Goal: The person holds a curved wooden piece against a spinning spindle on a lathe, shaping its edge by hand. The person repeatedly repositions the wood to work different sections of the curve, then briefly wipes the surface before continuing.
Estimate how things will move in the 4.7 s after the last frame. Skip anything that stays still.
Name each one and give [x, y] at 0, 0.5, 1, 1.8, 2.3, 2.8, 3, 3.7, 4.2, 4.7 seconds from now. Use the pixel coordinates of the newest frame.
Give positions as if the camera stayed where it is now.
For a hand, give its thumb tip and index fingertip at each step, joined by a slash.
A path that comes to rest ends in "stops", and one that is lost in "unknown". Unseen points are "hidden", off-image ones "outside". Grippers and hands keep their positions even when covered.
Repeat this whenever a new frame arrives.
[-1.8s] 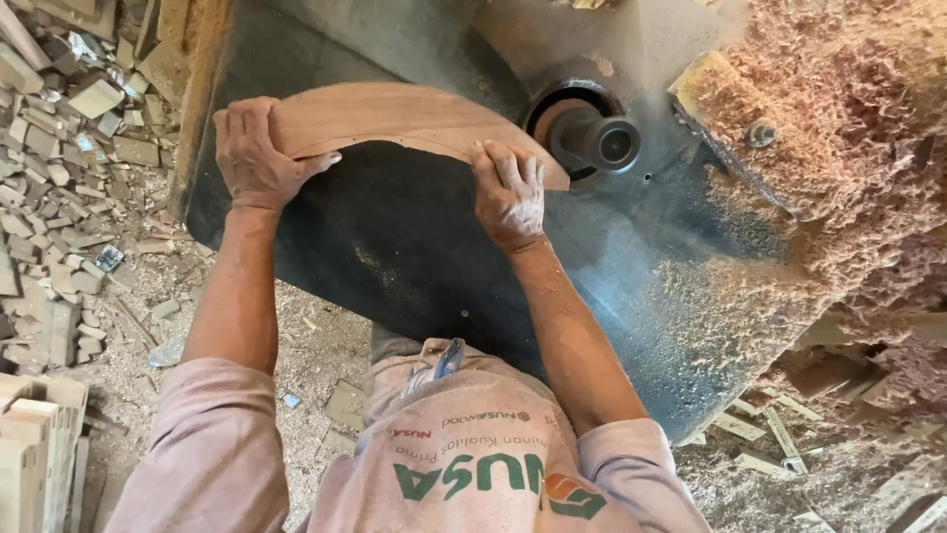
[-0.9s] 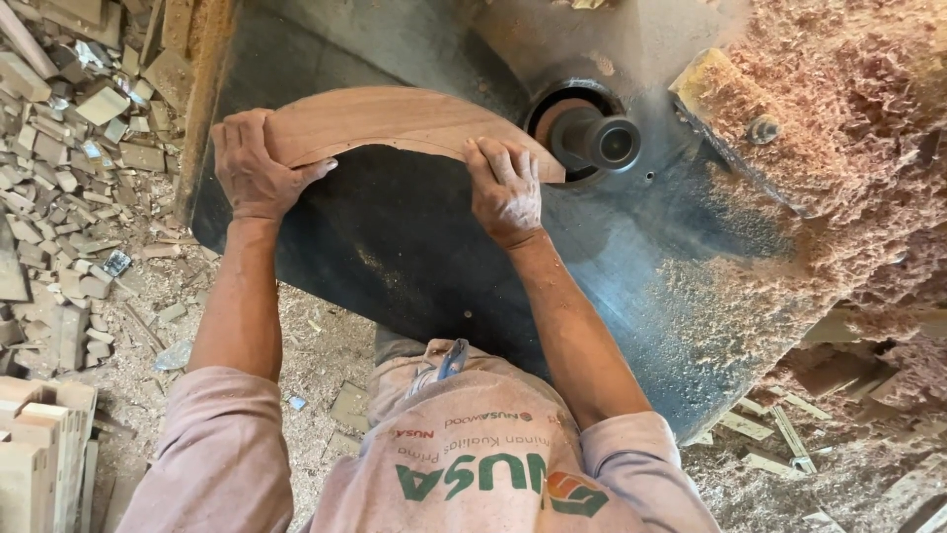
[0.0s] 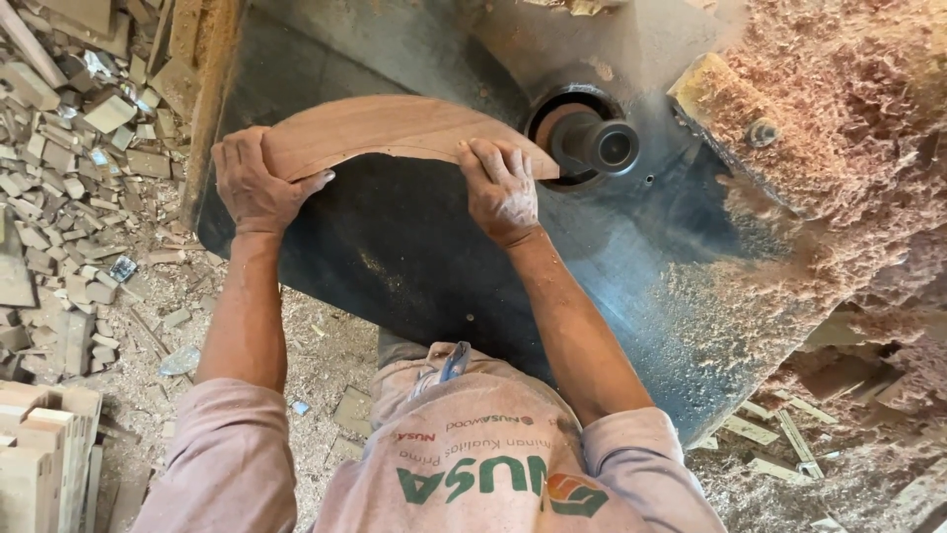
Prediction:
curved wooden piece: [395, 126] [385, 130] [446, 148] [448, 140] [445, 139] [441, 138] [439, 138] [435, 138] stops
left hand: [331, 173]/[268, 136] [323, 184]/[256, 147] [375, 184]/[320, 134] [373, 180]/[316, 128] [369, 177]/[312, 128] [367, 178]/[308, 130] [365, 179]/[307, 130] [363, 180]/[302, 135] [361, 183]/[298, 135] [358, 186]/[294, 141]
right hand: [468, 158]/[460, 149] [460, 162]/[449, 152] [511, 197]/[507, 184] [513, 185]/[508, 174] [512, 183]/[504, 170] [510, 180]/[501, 168] [511, 179]/[500, 167] [506, 178]/[495, 165] stops

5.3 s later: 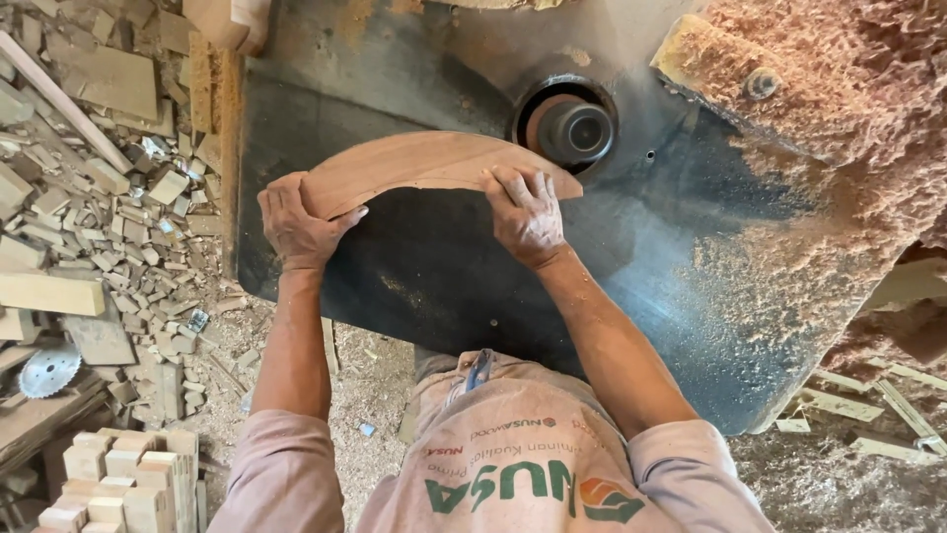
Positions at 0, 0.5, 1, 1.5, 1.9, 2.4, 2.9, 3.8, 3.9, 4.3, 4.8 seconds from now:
curved wooden piece: [420, 160] [421, 159] [416, 159] [411, 158] [407, 160] [401, 162] [393, 198] [476, 174] [476, 171] [474, 164] [472, 161]
left hand: [366, 213]/[306, 180] [364, 210]/[304, 180] [363, 210]/[300, 181] [359, 213]/[295, 186] [357, 214]/[293, 188] [353, 221]/[289, 198] [350, 253]/[287, 230] [419, 201]/[364, 168] [419, 200]/[363, 164] [416, 193]/[358, 158] [408, 189]/[354, 159]
right hand: [497, 185]/[483, 176] [496, 183]/[481, 172] [489, 180]/[475, 171] [485, 179]/[469, 170] [482, 178]/[467, 170] [474, 179]/[459, 172] [460, 217]/[449, 210] [545, 220]/[545, 216] [546, 217]/[545, 211] [542, 210]/[543, 203] [538, 207]/[539, 200]

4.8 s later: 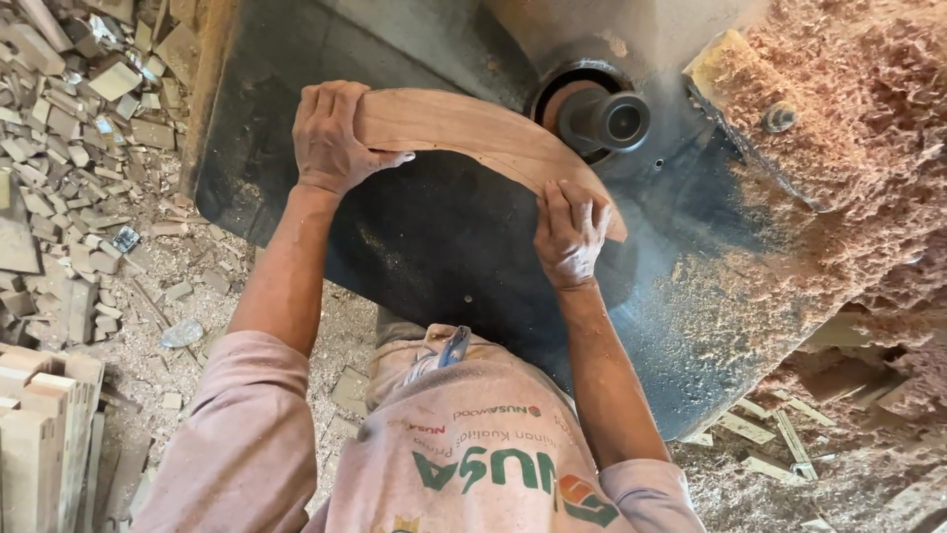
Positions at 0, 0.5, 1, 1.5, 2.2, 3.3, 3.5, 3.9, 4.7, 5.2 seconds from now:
left hand: [412, 143]/[361, 95] [407, 141]/[357, 96] [406, 143]/[352, 99] [400, 160]/[359, 106] [410, 154]/[368, 99] [394, 150]/[352, 99] [391, 148]/[351, 102] [388, 152]/[345, 102] [401, 161]/[359, 110] [399, 154]/[361, 104]

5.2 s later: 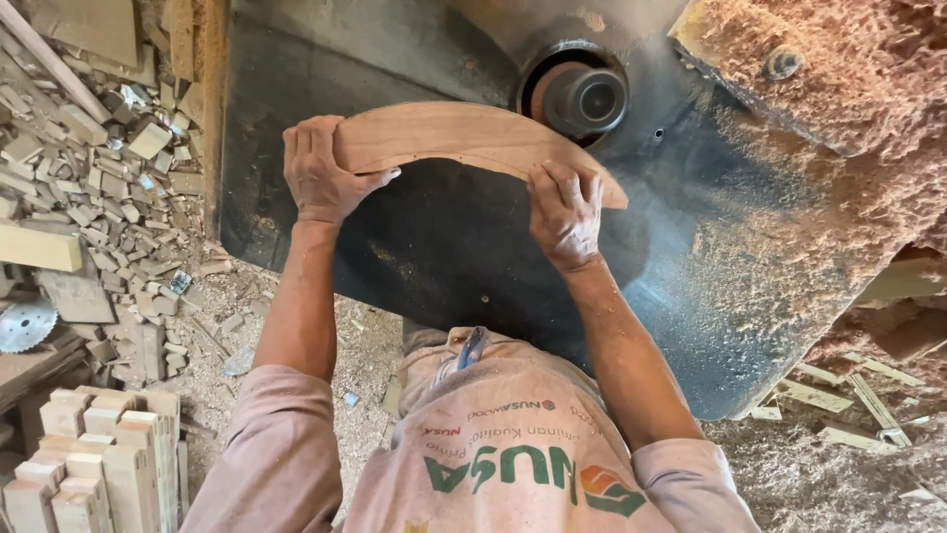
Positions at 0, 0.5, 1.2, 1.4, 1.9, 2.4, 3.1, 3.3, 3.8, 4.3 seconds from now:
curved wooden piece: [473, 135] [468, 131] [459, 127] [457, 127] [451, 128] [442, 127] [467, 140] [470, 134] [465, 128] [458, 127]
left hand: [389, 169]/[342, 127] [381, 167]/[336, 127] [380, 167]/[328, 125] [378, 168]/[325, 127] [374, 172]/[320, 131] [371, 170]/[314, 133] [390, 176]/[336, 133] [389, 171]/[336, 131] [386, 167]/[334, 127] [380, 169]/[327, 127]
right hand: [531, 179]/[531, 171] [526, 172]/[527, 167] [519, 169]/[519, 161] [517, 167]/[517, 159] [512, 166]/[512, 158] [504, 164]/[505, 158] [527, 182]/[525, 177] [527, 177]/[527, 172] [525, 170]/[526, 164] [517, 167]/[518, 162]

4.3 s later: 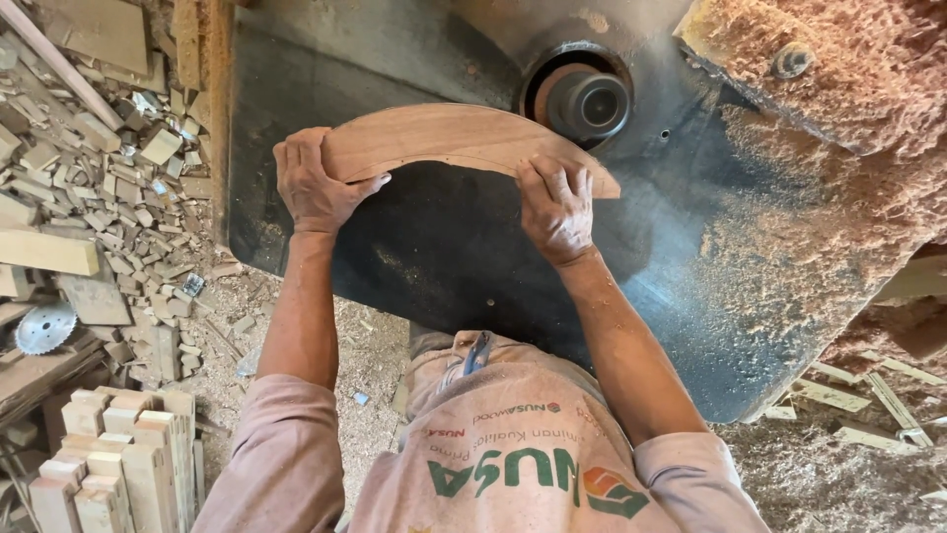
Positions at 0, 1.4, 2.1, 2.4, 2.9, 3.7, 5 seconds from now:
curved wooden piece: [460, 133] [439, 133] [467, 145] [469, 140] [466, 134] [458, 134] [448, 133]
left hand: [384, 175]/[330, 136] [367, 180]/[310, 145] [392, 183]/[337, 142] [387, 178]/[336, 141] [389, 176]/[333, 137] [383, 177]/[328, 138] [375, 180]/[318, 146]
right hand: [520, 173]/[521, 167] [499, 165]/[499, 160] [530, 185]/[527, 179] [528, 179]/[528, 175] [525, 175]/[525, 169] [520, 172]/[519, 164] [507, 166]/[508, 160]

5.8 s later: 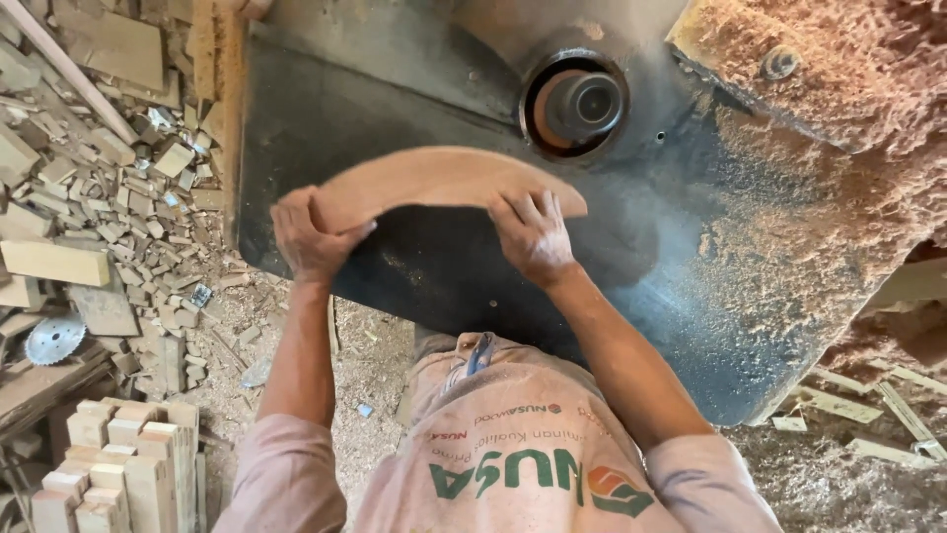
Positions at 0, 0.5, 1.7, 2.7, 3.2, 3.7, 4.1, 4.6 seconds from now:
curved wooden piece: [435, 176] [515, 291] [559, 453] [531, 339] [507, 319] [499, 363] [500, 368] [504, 357]
left hand: [371, 218]/[314, 192] [421, 309]/[387, 298] [452, 497]/[464, 526] [410, 321]/[417, 306] [402, 279]/[420, 264] [401, 323]/[412, 317] [418, 340]/[434, 320] [415, 333]/[440, 311]
right hand: [494, 207]/[491, 201] [596, 325]/[644, 295] [637, 391]/[695, 379] [634, 371]/[662, 344] [551, 364]/[606, 354] [521, 390]/[551, 394] [616, 396]/[617, 387] [561, 391]/[555, 389]

